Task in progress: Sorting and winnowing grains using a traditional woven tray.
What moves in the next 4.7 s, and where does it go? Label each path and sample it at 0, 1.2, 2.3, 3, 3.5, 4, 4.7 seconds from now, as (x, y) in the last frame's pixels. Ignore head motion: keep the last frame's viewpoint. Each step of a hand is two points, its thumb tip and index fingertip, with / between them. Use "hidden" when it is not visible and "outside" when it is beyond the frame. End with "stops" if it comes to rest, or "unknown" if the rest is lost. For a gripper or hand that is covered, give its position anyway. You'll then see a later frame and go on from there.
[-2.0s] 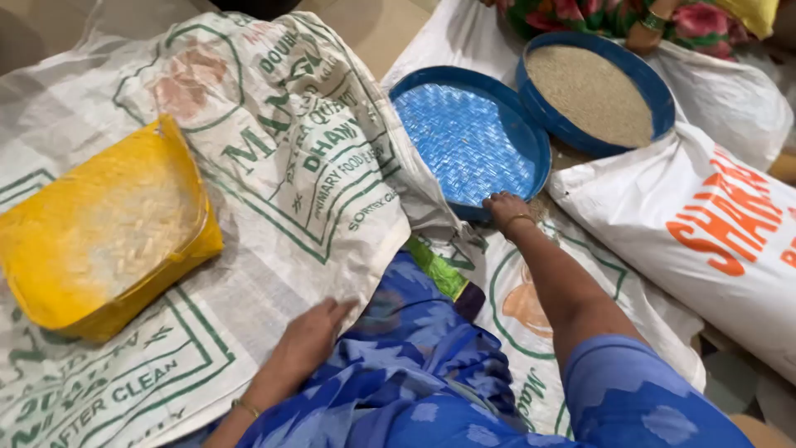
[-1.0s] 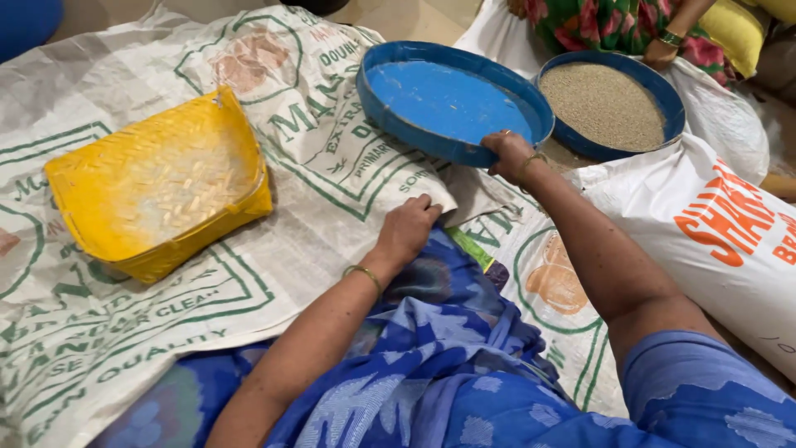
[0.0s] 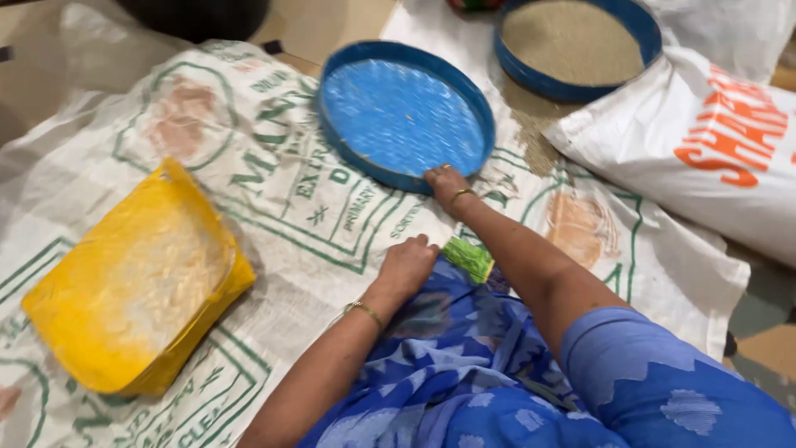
round blue woven tray: (405, 117) (404, 131) (338, 147) stops
yellow woven winnowing tray: (139, 284) (139, 284) (139, 284) (139, 284) (139, 284) (90, 280) (121, 304)
white sack sheet with green print: (255, 255) (213, 306) (213, 306) (235, 317) (234, 312) (173, 305) (189, 321)
left hand: (426, 256)/(429, 255) (291, 292)/(283, 270) (81, 442)/outside outside outside outside outside
right hand: (436, 188)/(427, 181) (456, 162)/(463, 140) (237, 242)/(230, 214) (277, 18)/(285, 13) (279, 45)/(295, 13) (189, 265)/(182, 267) (225, 291)/(207, 301)

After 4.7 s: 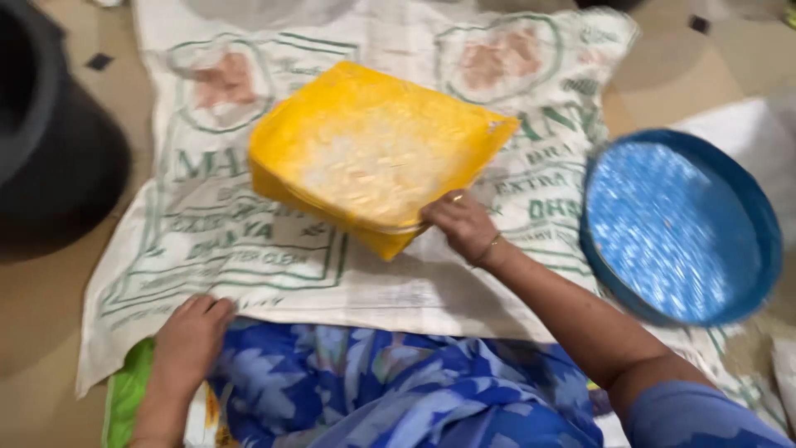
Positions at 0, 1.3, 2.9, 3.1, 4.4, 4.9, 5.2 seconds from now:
yellow woven winnowing tray: (373, 156) (401, 210) (382, 223) (376, 231) (413, 258) stops
white sack sheet with green print: (373, 199) (302, 234) stops
left hand: (231, 317)/(234, 304) (338, 275)/(329, 236) (333, 284)/(332, 251) (319, 296)/(317, 263) (342, 298)/(348, 262) (341, 287)/(351, 261) (344, 285)/(355, 259)
right hand: (438, 221)/(424, 215) (546, 242)/(552, 248) unknown

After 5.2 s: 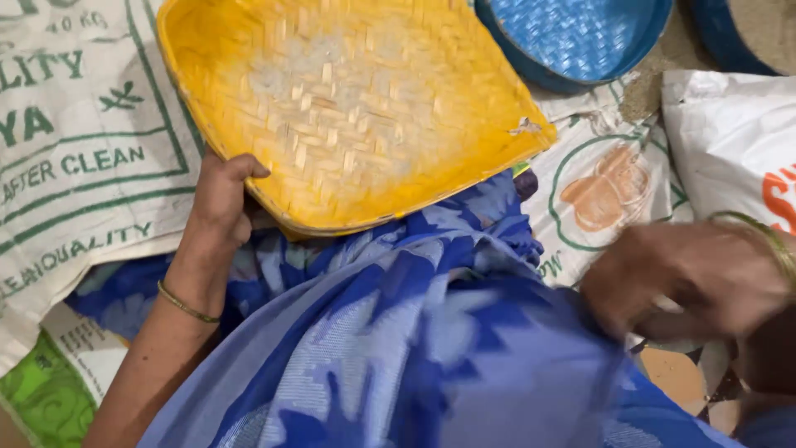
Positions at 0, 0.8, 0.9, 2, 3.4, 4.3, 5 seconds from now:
round blue woven tray: (575, 30) (575, 30) outside outside outside outside (622, 7)
yellow woven winnowing tray: (348, 102) (319, 98) (327, 101) outside outside outside outside
left hand: (262, 171)/(259, 123) (242, 183)/(230, 117) (240, 178)/(226, 114) (101, 62)/outside (200, 36)/outside outside (170, 35)/outside
right hand: (632, 346)/(638, 340) (563, 87)/(560, 81) (547, 103)/(546, 99) (591, 99)/(567, 102) outside outside (571, 93)/(566, 101)

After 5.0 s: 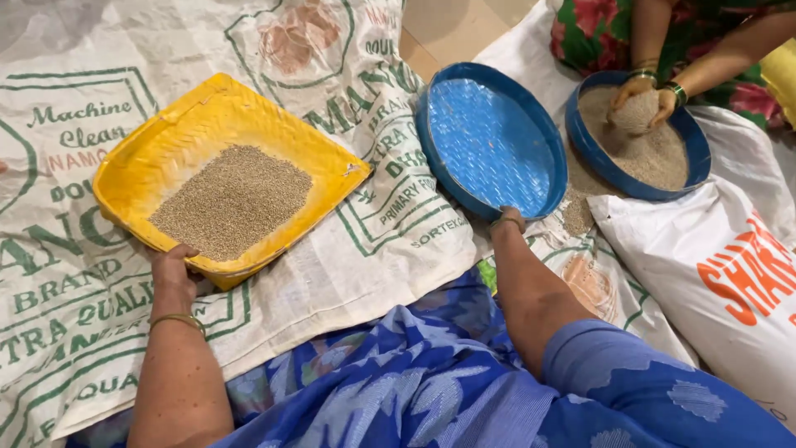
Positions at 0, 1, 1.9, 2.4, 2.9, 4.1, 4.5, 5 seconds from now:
round blue woven tray: (490, 143) (502, 145) (493, 142) (389, 75) (222, 86) (502, 140) (479, 139) (479, 139)
yellow woven winnowing tray: (226, 178) (229, 179) (212, 177) (212, 177) (212, 177) (212, 177) (251, 163) (270, 176)
left hand: (194, 250)/(163, 226) (172, 238)/(159, 216) (419, 158)/(396, 146) (350, 185)/(314, 179) (327, 180)/(333, 169) (223, 209)/(215, 194) (187, 204)/(176, 207) (203, 219)/(211, 211)
right hand: (506, 206)/(506, 213) (505, 210)/(501, 213) (522, 226)/(524, 223) (492, 109)/(493, 78) (284, 102)/outside (540, 205)/(553, 205) (370, 132)/(362, 125) (358, 148)/(369, 150)

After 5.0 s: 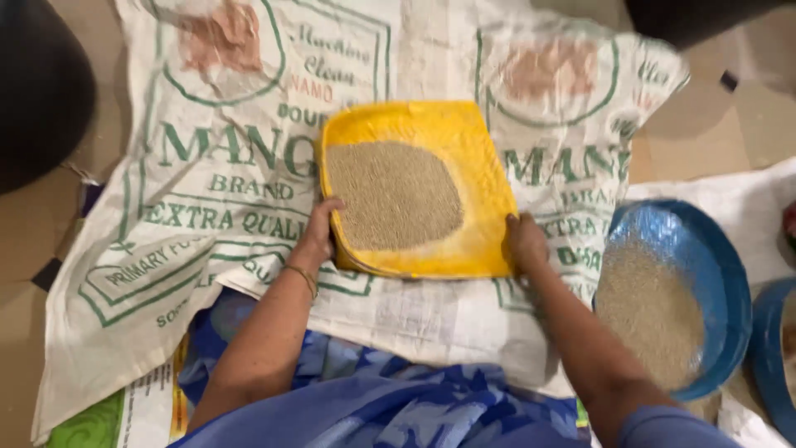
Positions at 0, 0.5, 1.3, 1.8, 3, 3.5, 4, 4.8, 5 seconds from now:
yellow woven winnowing tray: (417, 190) (422, 147) (403, 170) (382, 185) (370, 153) (379, 153) (397, 141) (327, 203) (359, 189)
left hand: (342, 201)/(350, 193) (345, 187)/(329, 149) (304, 230)/(304, 195) (290, 223)/(279, 174) (265, 228)/(241, 162) (261, 258)/(225, 181) (269, 222)/(214, 126) (212, 275)/(209, 227) (239, 272)/(228, 214)
right hand: (513, 217)/(520, 223) (533, 185)/(527, 203) (534, 204)/(527, 220) (514, 206)/(508, 215) (510, 201)/(505, 208) (524, 197)/(518, 206) (517, 191)/(508, 200) (489, 222)/(484, 233) (508, 215)/(502, 225)

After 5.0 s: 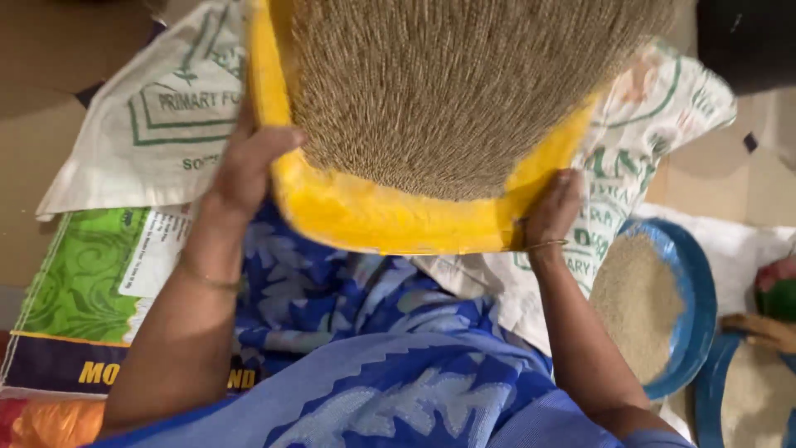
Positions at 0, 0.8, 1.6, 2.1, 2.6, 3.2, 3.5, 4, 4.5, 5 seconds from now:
yellow woven winnowing tray: (423, 100) (360, 135) (373, 112) (409, 78) (418, 59) (448, 74) (409, 110) (378, 73) (401, 98) (377, 147)
left hand: (290, 145)/(288, 76) (255, 139)/(257, 97) (260, 98)/(263, 44) (272, 125)/(258, 49) (262, 143)/(219, 22) (330, 88)/outside (291, 106)/(301, 68) (221, 125)/(204, 19) (274, 142)/(274, 92) (274, 152)/(271, 110)
right hand: (564, 175)/(552, 185) (514, 174)/(508, 182) (514, 198)/(507, 208) (566, 153)/(550, 166) (574, 147)/(559, 156) (573, 162)/(555, 176) (549, 186)/(538, 201) (560, 154)/(544, 162) (568, 168)/(557, 181) (527, 186)/(521, 196)

